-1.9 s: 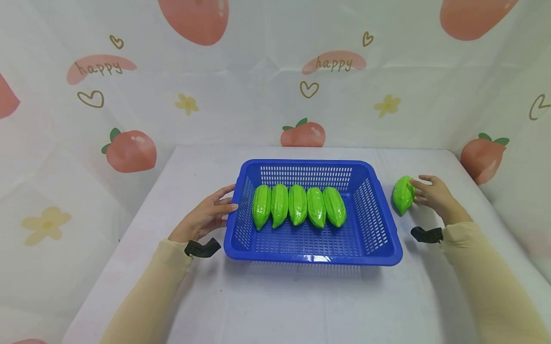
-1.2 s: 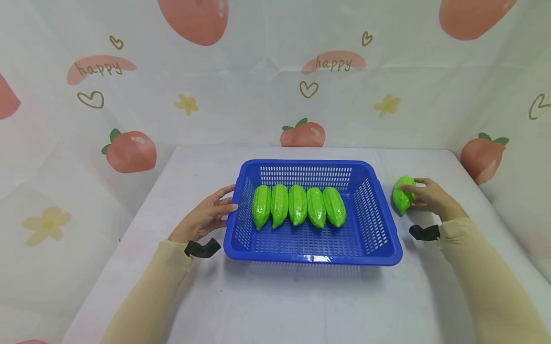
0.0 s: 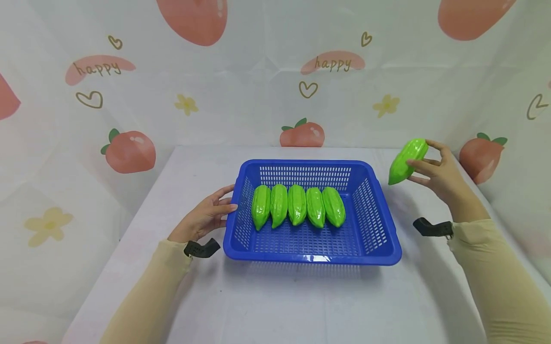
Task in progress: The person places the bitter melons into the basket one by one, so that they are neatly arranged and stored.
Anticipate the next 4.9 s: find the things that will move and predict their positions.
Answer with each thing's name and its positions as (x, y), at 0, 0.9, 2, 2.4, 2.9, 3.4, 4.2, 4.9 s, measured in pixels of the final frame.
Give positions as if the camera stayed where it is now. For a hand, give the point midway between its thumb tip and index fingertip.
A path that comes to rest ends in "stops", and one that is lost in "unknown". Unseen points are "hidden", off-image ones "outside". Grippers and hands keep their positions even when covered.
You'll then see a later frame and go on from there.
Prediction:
green bitter melon: (407, 161) (388, 162) (370, 183) (368, 188) (363, 192) (359, 195) (355, 197) (353, 200)
right hand: (417, 150) (401, 154) (376, 173) (372, 179) (368, 183) (361, 187) (357, 191) (353, 193)

